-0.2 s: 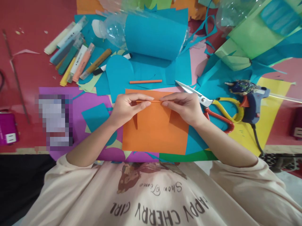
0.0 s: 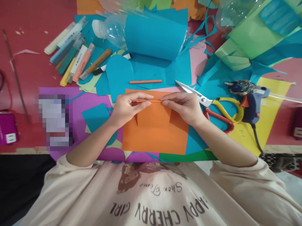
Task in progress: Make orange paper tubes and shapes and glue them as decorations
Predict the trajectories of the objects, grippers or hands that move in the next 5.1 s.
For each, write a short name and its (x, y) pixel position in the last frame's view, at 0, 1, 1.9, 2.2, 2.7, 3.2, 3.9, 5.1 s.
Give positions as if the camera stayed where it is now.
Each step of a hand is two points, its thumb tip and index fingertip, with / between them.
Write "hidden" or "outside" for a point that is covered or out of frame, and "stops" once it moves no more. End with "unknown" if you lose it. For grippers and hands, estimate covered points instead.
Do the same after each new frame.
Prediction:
left hand: (152, 102)/(152, 99) (151, 99)/(153, 99) (150, 101)/(152, 99) (148, 104)/(151, 105) (153, 105)/(156, 105) (154, 108)/(157, 107) (152, 105)/(152, 106) (155, 107)/(157, 105)
right hand: (160, 101)/(158, 102) (162, 97)/(160, 101) (162, 101)/(158, 101) (160, 106)/(155, 104) stops

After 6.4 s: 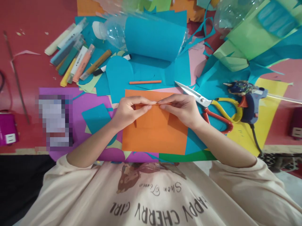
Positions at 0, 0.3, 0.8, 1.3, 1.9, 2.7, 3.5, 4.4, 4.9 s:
orange paper piece with rolled edge: (152, 110) (151, 109) (154, 109) (154, 109) (155, 109) (156, 108) (162, 105) (162, 109) (160, 108)
left hand: (153, 106)/(156, 106) (151, 105)/(156, 105) (152, 104)/(156, 104) (149, 105)/(155, 105) (154, 104)/(157, 104) (152, 103)/(156, 101) (155, 111)/(157, 109) (162, 136)/(164, 92) (159, 132)/(162, 89)
right hand: (158, 107)/(157, 105) (157, 107)/(156, 100) (156, 105)/(156, 106) (157, 106)/(155, 104) (158, 104)/(156, 104) (161, 105)/(157, 106) (163, 99)/(165, 103) (156, 107)/(155, 106) (158, 104)/(155, 106)

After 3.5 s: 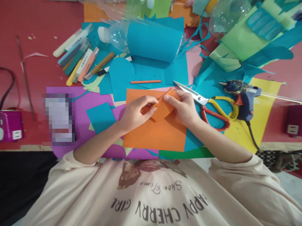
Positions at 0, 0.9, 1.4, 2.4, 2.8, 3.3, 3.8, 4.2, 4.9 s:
left hand: (155, 108)/(157, 106) (161, 132)/(163, 90) (159, 129)/(161, 87) (161, 123)/(167, 93) (162, 130)/(163, 88) (160, 130)/(160, 86) (161, 125)/(163, 92) (161, 129)/(164, 91) (160, 126)/(160, 85)
right hand: (162, 96)/(165, 101) (156, 103)/(155, 104) (157, 101)/(155, 104) (151, 110)/(162, 111) (154, 106)/(156, 110) (155, 105)/(155, 111) (152, 109)/(158, 112) (153, 108)/(156, 112) (155, 104)/(163, 113)

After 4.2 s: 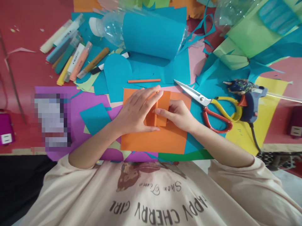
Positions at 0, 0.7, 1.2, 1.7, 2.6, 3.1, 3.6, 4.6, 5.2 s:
orange paper piece with rolled edge: (159, 108) (157, 105) (159, 107) (158, 107) (156, 107) stops
blue hot glue gun: (248, 97) (248, 97) (248, 97) (248, 97) (248, 97) (248, 97) (249, 98) (201, 110) (195, 106)
left hand: (161, 132)/(164, 92) (159, 129)/(159, 86) (160, 128)/(163, 91) (160, 130)/(161, 88) (158, 109)/(153, 107) (155, 106)/(149, 105) (154, 104)/(148, 105) (152, 106)/(148, 106) (153, 108)/(150, 109)
right hand: (152, 111)/(155, 114) (154, 107)/(163, 116) (150, 113)/(154, 113) (153, 111)/(159, 118) (148, 112)/(164, 119) (222, 102)/(220, 100) (231, 109)/(247, 105) (190, 113)/(191, 116) (181, 109)/(186, 113)

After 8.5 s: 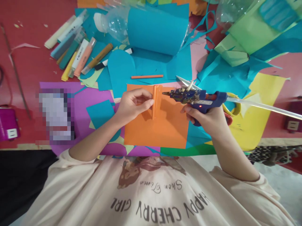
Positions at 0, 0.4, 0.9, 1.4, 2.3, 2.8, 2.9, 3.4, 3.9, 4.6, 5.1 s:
orange paper piece with rolled edge: (156, 102) (154, 98) (154, 98) (155, 98) (153, 97) (152, 91) (151, 91) (155, 95) (156, 98) stops
blue hot glue gun: (202, 101) (232, 101) (239, 83) (240, 82) (244, 80) stops
left hand: (155, 102)/(151, 104) (152, 99)/(149, 100) (152, 98)/(149, 100) (154, 98)/(148, 100) (154, 97)/(149, 99) (154, 93)/(149, 96) (154, 93)/(149, 96) (153, 98)/(149, 99) (153, 100)/(150, 103) (154, 101)/(154, 102) (155, 100)/(154, 101)
right hand: (184, 109)/(187, 111) (227, 105)/(232, 101) (244, 86)/(240, 89) unknown

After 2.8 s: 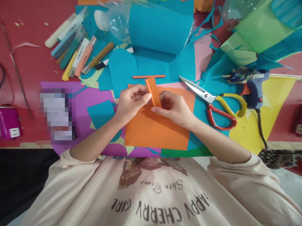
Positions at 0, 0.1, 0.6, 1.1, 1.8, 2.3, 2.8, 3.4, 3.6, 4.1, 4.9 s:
orange paper piece with rolled edge: (153, 92) (153, 92) (157, 96) (158, 99) (158, 100) (158, 100) (161, 97) (162, 99) (161, 98) (158, 95) (159, 95)
left hand: (156, 95)/(150, 97) (155, 94)/(150, 96) (154, 99)/(150, 100) (155, 101)/(151, 104) (155, 102)/(156, 102) (156, 101)/(156, 102) (154, 100)/(156, 96) (154, 100)/(156, 97) (154, 100)/(155, 97) (153, 95)/(151, 94) (152, 97)/(154, 94)
right hand: (147, 110)/(160, 107) (149, 108)/(160, 106) (160, 99)/(164, 99) (158, 102)/(160, 102) (159, 101)/(158, 104) (159, 103)/(156, 103) (162, 99)/(160, 101) (162, 100)/(158, 104) (162, 100)/(159, 104) (162, 98)/(159, 94) (162, 97)/(160, 93)

